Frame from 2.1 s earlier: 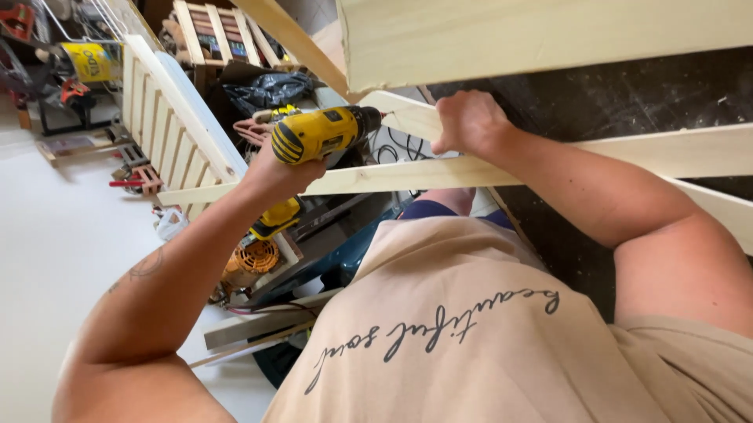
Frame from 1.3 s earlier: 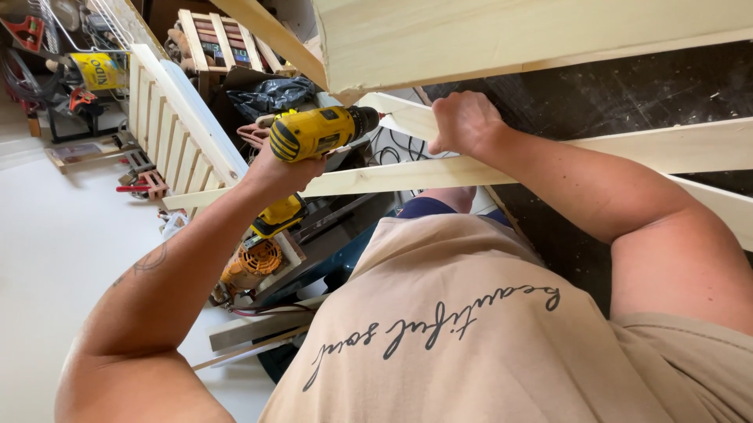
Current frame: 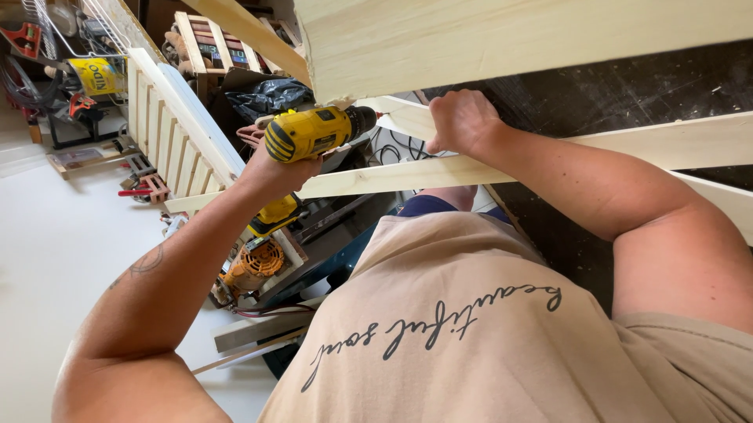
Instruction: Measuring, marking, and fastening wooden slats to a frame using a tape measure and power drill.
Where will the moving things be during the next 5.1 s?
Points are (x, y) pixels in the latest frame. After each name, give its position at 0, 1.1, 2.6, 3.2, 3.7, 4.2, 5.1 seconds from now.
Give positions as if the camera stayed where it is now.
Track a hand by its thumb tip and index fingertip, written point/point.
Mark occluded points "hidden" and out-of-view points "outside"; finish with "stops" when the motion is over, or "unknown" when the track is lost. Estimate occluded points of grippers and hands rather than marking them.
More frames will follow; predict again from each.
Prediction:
yellow cordless drill: (312, 132) (316, 141) (267, 234) (291, 212) (302, 192) (310, 186) (312, 150)
long pale wooden slat: (411, 120) (718, 206) (454, 154) (439, 149) (457, 145) (461, 149) (409, 128)
left hand: (318, 176)/(312, 170) (324, 172)/(320, 158) (283, 254)/(274, 264) (296, 233)/(294, 216) (306, 212)/(305, 205) (312, 209)/(308, 199) (315, 181)/(315, 168)
right hand: (428, 151)/(450, 129) (428, 158)/(447, 128) (394, 149)/(404, 145) (396, 128)/(407, 141) (407, 123)/(422, 132) (411, 146)/(423, 132) (424, 157)/(438, 126)

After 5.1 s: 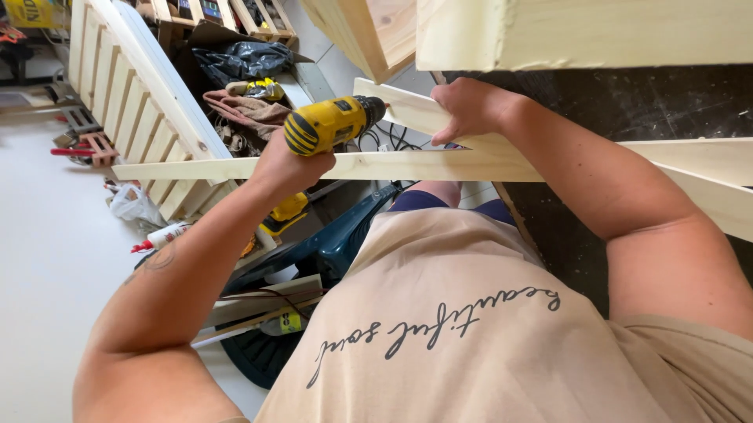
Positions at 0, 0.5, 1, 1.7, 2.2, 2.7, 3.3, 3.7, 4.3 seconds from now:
yellow cordless drill: (326, 126) (323, 120) (328, 119) (256, 180) (254, 226) (234, 187) (223, 189) (226, 193) (245, 188)
long pale wooden slat: (424, 114) (418, 115) (418, 115) (411, 119) (393, 134) (666, 257) (497, 159) (540, 179) (528, 182)
left hand: (327, 160)/(325, 146) (327, 153)/(327, 170) (330, 155)/(328, 169) (273, 220)/(268, 232) (285, 246)/(281, 225) (272, 205)/(263, 199) (256, 206)/(244, 188) (266, 204)/(251, 194) (280, 201)/(272, 197)
right hand: (436, 147)/(454, 115) (429, 149)/(446, 116) (423, 153)/(438, 117) (427, 151)/(437, 118) (421, 162)/(399, 116) (405, 149)/(372, 131) (377, 89)/(343, 76) (376, 132)/(344, 93) (381, 132)/(329, 110)

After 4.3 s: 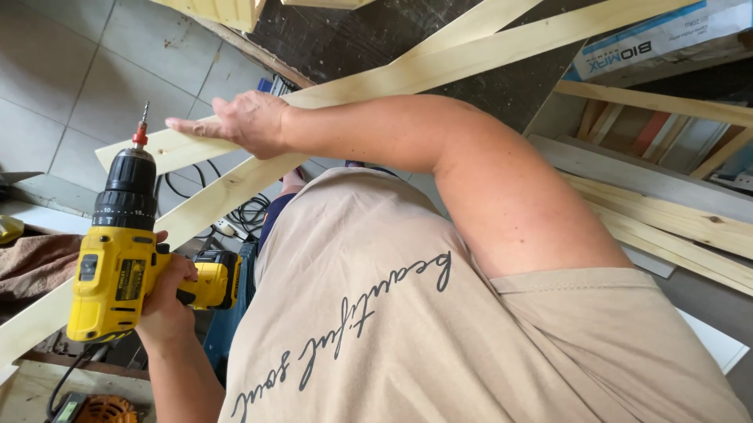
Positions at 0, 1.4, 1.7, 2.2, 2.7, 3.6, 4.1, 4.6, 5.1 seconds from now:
yellow cordless drill: (115, 274) (125, 277) (198, 255) (217, 251) (229, 266) (203, 349) (161, 384) (117, 375) (175, 274)
long pale wooden slat: (406, 78) (385, 80) (379, 84) (394, 86) (386, 87) (372, 88) stops
long pale wooden slat: (229, 192) (229, 192) (229, 192) (229, 192) (314, 198) (318, 167) (265, 217) (367, 181) (392, 147)
left hand: (179, 260)/(166, 259) (186, 264)/(166, 258) (245, 258)/(229, 221) (260, 236)/(242, 219) (271, 252)/(254, 238) (247, 330)/(223, 327) (203, 352)/(178, 343) (169, 338)/(147, 321) (224, 256)/(191, 242)
right hand: (244, 123)/(170, 125) (328, 140)/(330, 128) (457, 92)/(447, 27) (479, 89)/(464, 44) unknown

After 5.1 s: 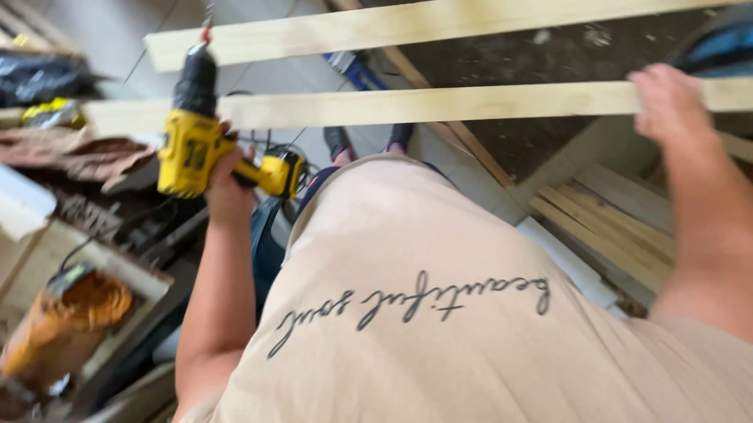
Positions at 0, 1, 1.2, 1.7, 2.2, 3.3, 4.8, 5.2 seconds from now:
yellow cordless drill: (192, 150) (195, 168) (184, 173) (221, 148) (252, 140) (277, 175) (279, 124) (276, 122)
long pale wooden slat: (435, 105) (467, 96) (494, 91) (509, 86) (512, 93) (325, 128) (303, 138) (301, 140)
left hand: (241, 150)/(214, 127) (236, 162)/(211, 150) (225, 165)/(200, 153) (261, 146)/(238, 122) (290, 145)/(275, 116) (293, 191)/(290, 200) (292, 148)/(296, 154) (288, 149)/(297, 148)
right hand: (638, 114)/(630, 77) (499, 109)/(491, 72) (546, 101)/(537, 64) (569, 97)/(555, 62) (461, 113)/(463, 74) (381, 120)/(370, 89) stops

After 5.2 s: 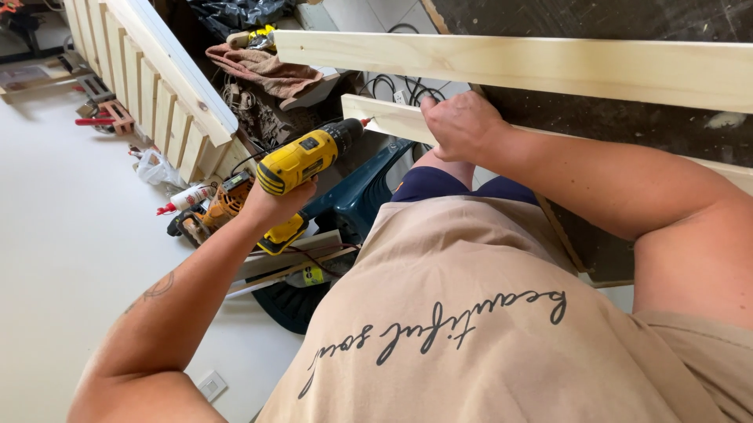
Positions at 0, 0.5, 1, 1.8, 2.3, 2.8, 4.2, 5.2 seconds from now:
yellow cordless drill: (300, 160) (300, 158) (300, 155) (295, 152) (300, 151) (286, 171) (275, 246) (275, 193)
long pale wooden slat: (402, 121) (402, 120) (403, 121) (402, 122) (402, 124) (402, 121) (517, 127) (406, 104)
left hand: (306, 185)/(312, 187) (310, 187)/(316, 182) (314, 180)/(308, 201) (314, 181)/(308, 199) (322, 179)/(308, 199) (307, 204)/(299, 227) (304, 266)/(299, 289) (300, 216)/(294, 231)
right hand: (443, 147)/(438, 118) (441, 148)/(438, 115) (441, 149)/(438, 116) (440, 145)/(436, 116) (438, 151)/(432, 116) (440, 152)/(433, 116) (431, 121)/(439, 121) (436, 131)/(437, 97)

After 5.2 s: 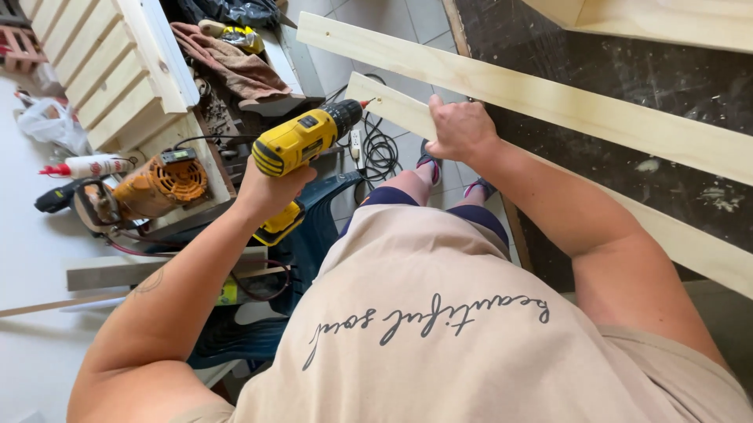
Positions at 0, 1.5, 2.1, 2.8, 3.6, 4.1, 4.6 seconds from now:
yellow cordless drill: (298, 140) (327, 110) (324, 105) (264, 161) (269, 195) (242, 183) (212, 171)
long pale wooden slat: (412, 114) (409, 121) (408, 123) (468, 145) (464, 135) (611, 235) (477, 147)
left hand: (313, 173)/(306, 185) (328, 146)/(324, 158) (330, 145)/(327, 156) (287, 197)/(286, 213) (292, 222)/(295, 212) (262, 209)/(268, 196) (227, 192)/(234, 184)
right hand: (432, 144)/(440, 115) (432, 153)/(436, 127) (431, 152)/(435, 125) (395, 139)/(366, 114) (390, 124)/(341, 111) (336, 101)/(291, 96) (315, 86)/(271, 68)

